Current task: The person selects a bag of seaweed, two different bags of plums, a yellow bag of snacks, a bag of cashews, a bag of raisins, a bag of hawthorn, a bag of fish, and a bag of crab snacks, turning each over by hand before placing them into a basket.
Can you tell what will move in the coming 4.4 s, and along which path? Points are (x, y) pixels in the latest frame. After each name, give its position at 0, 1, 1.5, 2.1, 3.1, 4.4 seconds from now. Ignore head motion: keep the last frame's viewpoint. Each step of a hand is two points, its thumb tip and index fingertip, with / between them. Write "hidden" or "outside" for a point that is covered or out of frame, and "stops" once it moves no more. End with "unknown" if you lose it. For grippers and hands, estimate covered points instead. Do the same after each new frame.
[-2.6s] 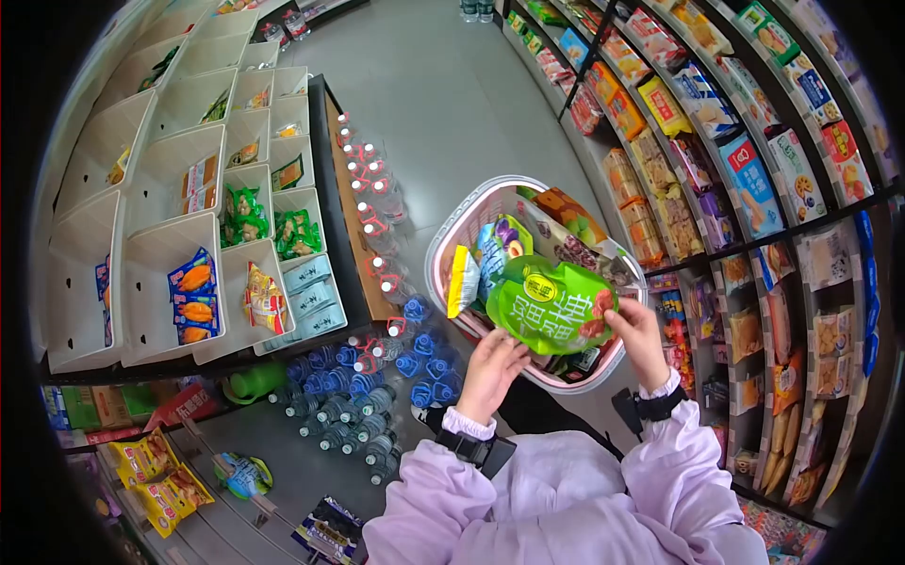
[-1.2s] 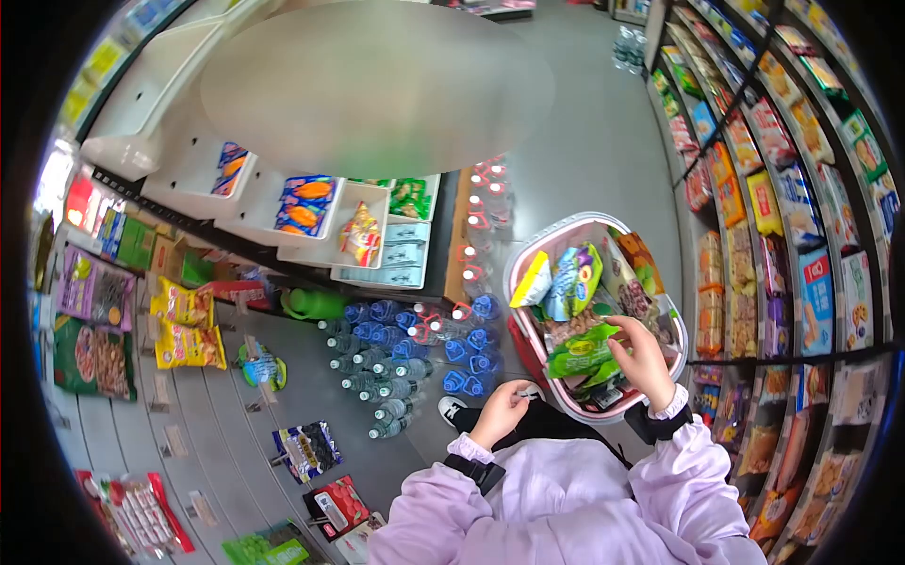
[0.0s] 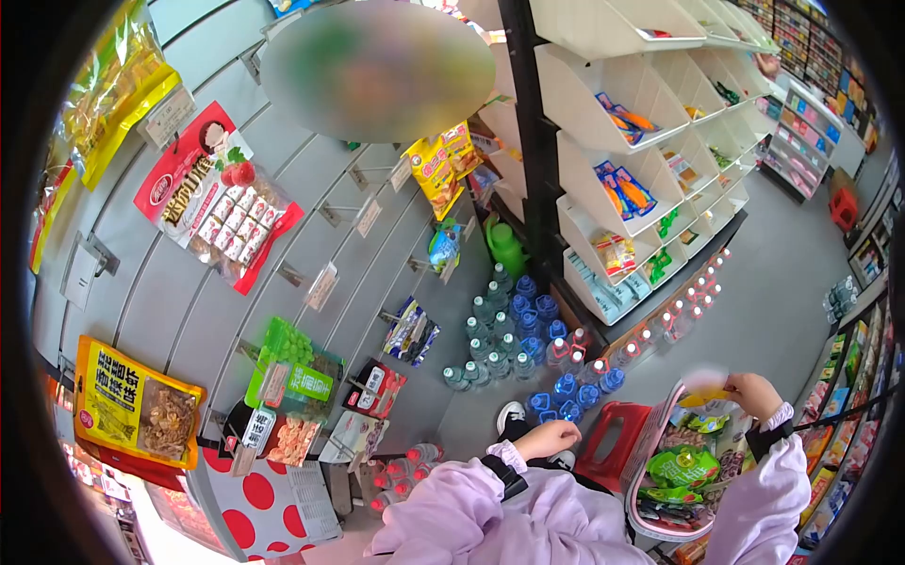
yellow snack bag: (703, 388) (483, 296) (443, 249) (457, 268) (416, 228) (419, 216)
left hand: (575, 439)/(577, 438) (484, 341)/(449, 284) (423, 293)/(441, 298) (442, 266)/(449, 255) (413, 230)/(402, 220) (395, 209)/(392, 203)
right hand: (729, 398)/(730, 391) (492, 275)/(499, 276) (472, 243)/(476, 234) (496, 304)/(492, 267) (444, 249)/(444, 249) (446, 235)/(447, 232)

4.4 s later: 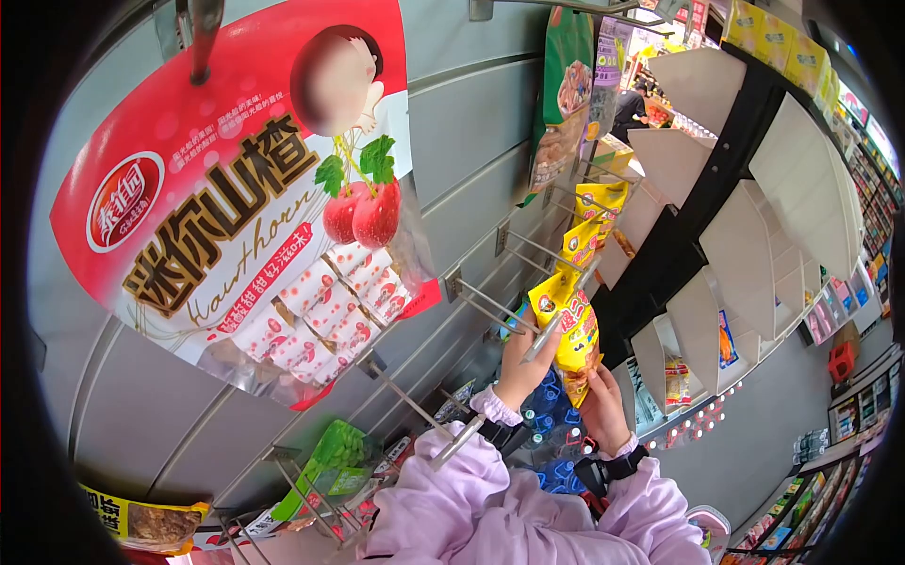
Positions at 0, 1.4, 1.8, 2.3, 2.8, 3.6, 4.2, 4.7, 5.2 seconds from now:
green round plum pouch: hidden outside outside outside (699, 539) (588, 485) (535, 437) (521, 418) (525, 403)
yellow snack bag: (568, 332) (517, 299) stops
left hand: (562, 327)/(551, 308) (547, 411)/(544, 386) (650, 518)/(655, 513) outside/(658, 562) (702, 563)/(708, 541) (574, 501)/(578, 493) (524, 444)/(529, 443) (513, 425)/(517, 424) (512, 411)/(514, 412)
right hand: (594, 371)/(585, 357) (632, 497)/(628, 487) outside outside outside/(737, 560) (645, 511)/(639, 502) (566, 460)/(559, 458) (549, 434)/(547, 430) (540, 414)/(538, 410)

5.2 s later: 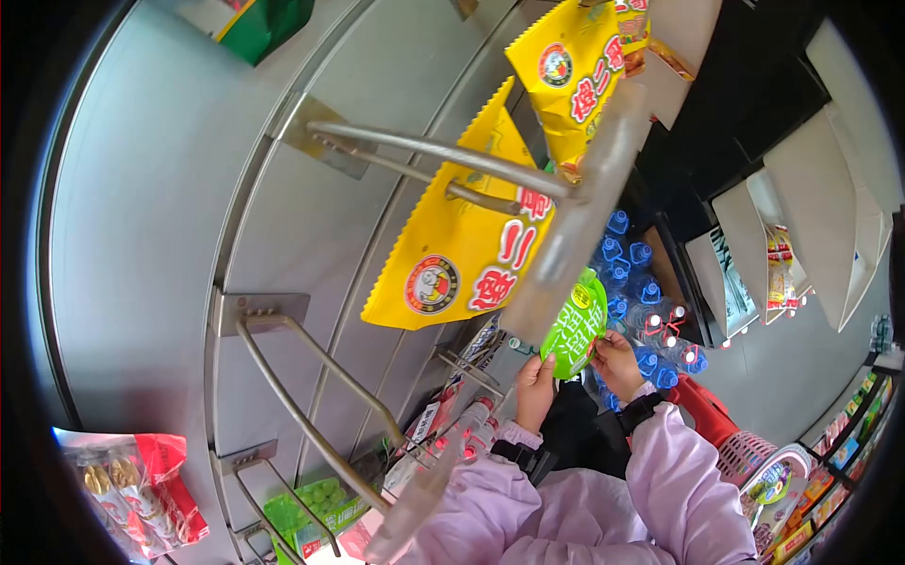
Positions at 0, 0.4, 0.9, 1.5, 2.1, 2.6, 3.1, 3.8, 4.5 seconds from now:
green round plum pouch: (577, 325) (574, 334) (547, 296) (524, 278) stops
white and cream dried plum pouch: (768, 540) (768, 540) (768, 540) (768, 540) (768, 540) (770, 540) (780, 548) (769, 513) (565, 528)
left hand: (552, 358)/(558, 355) (547, 356)/(556, 352) (534, 338)/(539, 332) (531, 333)/(512, 325) (688, 482)/(690, 471) (734, 534)/(739, 528) (723, 537)/(727, 530) (739, 544)/(749, 525) (545, 553)/(552, 532)
right hand: (597, 342)/(594, 335) (598, 340)/(595, 334) (595, 351)/(591, 337) (661, 457)/(653, 449) (710, 535)/(711, 523) outside outside outside/(766, 563) (624, 555)/(622, 547)

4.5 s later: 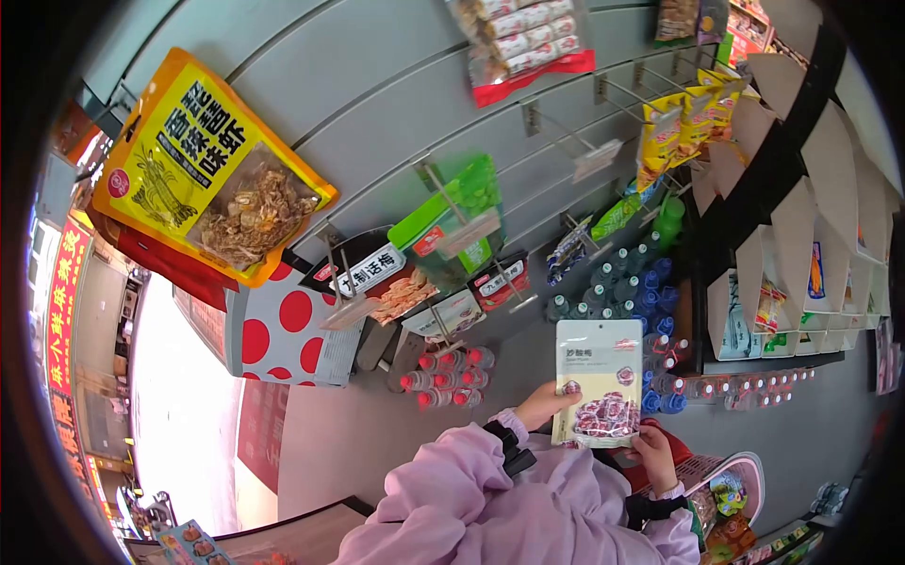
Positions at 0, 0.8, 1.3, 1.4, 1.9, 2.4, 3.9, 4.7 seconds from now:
white and cream dried plum pouch: (598, 383) (477, 385) (459, 387) (461, 387) (473, 376) (473, 376) (453, 324) (453, 324)
left hand: (580, 395)/(586, 384) (466, 406)/(471, 399) (445, 409)/(450, 401) (446, 408)/(451, 400) (454, 398)/(458, 391) (454, 398)/(458, 391) (532, 419)/(536, 411) (693, 496)/(696, 495)
right hand: (636, 437)/(632, 432) (527, 419)/(530, 410) (505, 418)/(509, 405) (505, 417)/(509, 403) (511, 412)/(516, 394) (513, 412)/(516, 394) (626, 455)/(630, 446) (734, 500)/(724, 502)

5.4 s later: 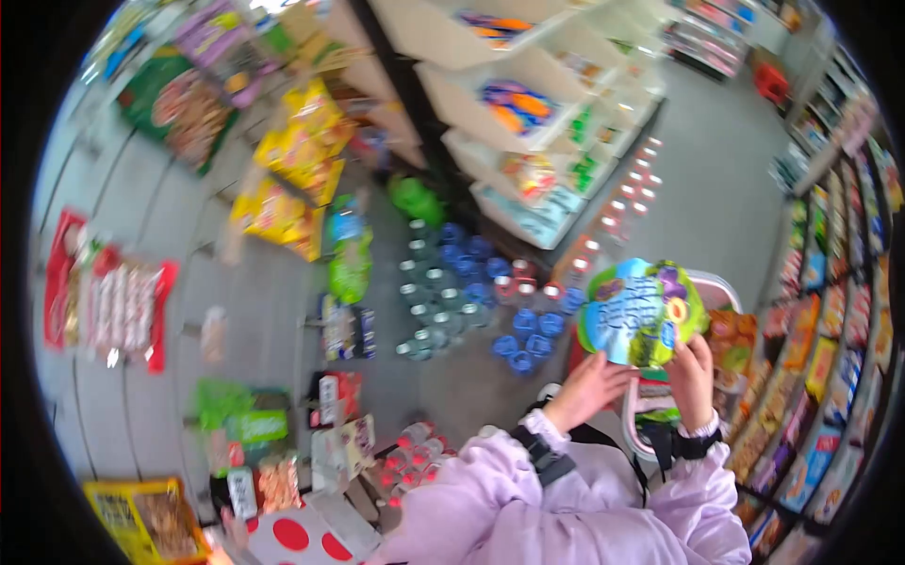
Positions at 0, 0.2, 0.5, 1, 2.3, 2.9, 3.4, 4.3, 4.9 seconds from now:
blue and green round plum pouch: (641, 314) (550, 333) (434, 387) (381, 458) (500, 360) (422, 295) (393, 248) (379, 233) (377, 228)
left hand: (601, 352)/(626, 350) (518, 360)/(544, 344) (409, 409)/(428, 391) (363, 475)/(374, 461) (488, 380)/(483, 366) (410, 312)/(410, 303) (383, 259)/(383, 254) (370, 240)/(374, 239) (367, 235)/(369, 234)
right hand: (681, 343)/(676, 331) (596, 378)/(590, 366) (497, 437)/(488, 411) (447, 458)/(437, 450) (553, 366)/(548, 359) (475, 305)/(474, 296) (431, 252)/(435, 251) (409, 245)/(413, 237) (404, 239)/(406, 230)

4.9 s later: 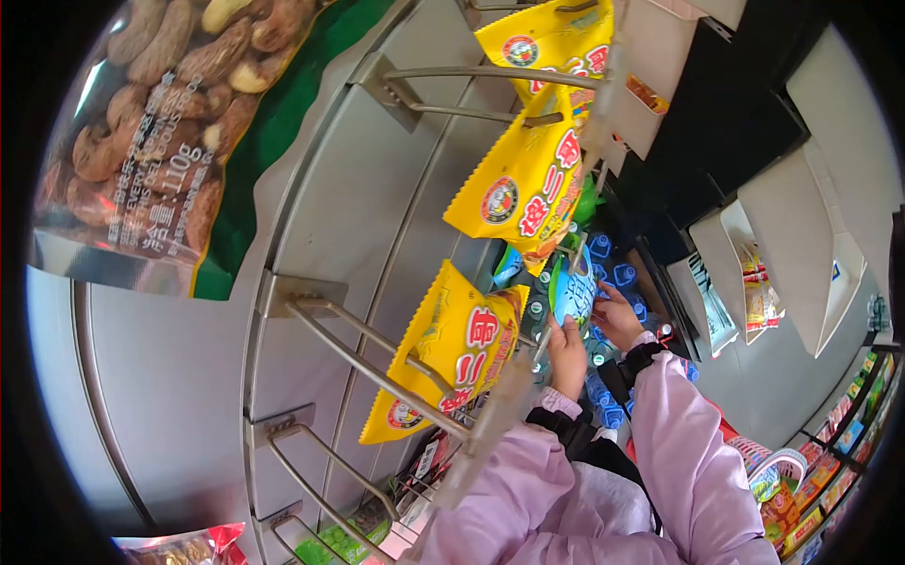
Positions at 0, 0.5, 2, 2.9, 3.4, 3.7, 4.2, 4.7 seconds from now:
blue and green round plum pouch: (573, 290) (573, 287) (550, 266) stops
orange preserved plum bag: (781, 508) (781, 508) (781, 508) (782, 535) (766, 520) (694, 503) (557, 503) (475, 481)
left hand: (569, 316)/(563, 304) (569, 314)/(565, 306) (688, 491)/(691, 485) (694, 549)/(700, 542) outside/(730, 548) outside/(669, 548) outside/(534, 557) outside/(454, 552)
right hand: (595, 308)/(594, 282) (600, 300)/(601, 277) (711, 522)/(712, 513) outside outside (712, 560)/(710, 560) outside/(629, 560) (575, 539)/(569, 530)

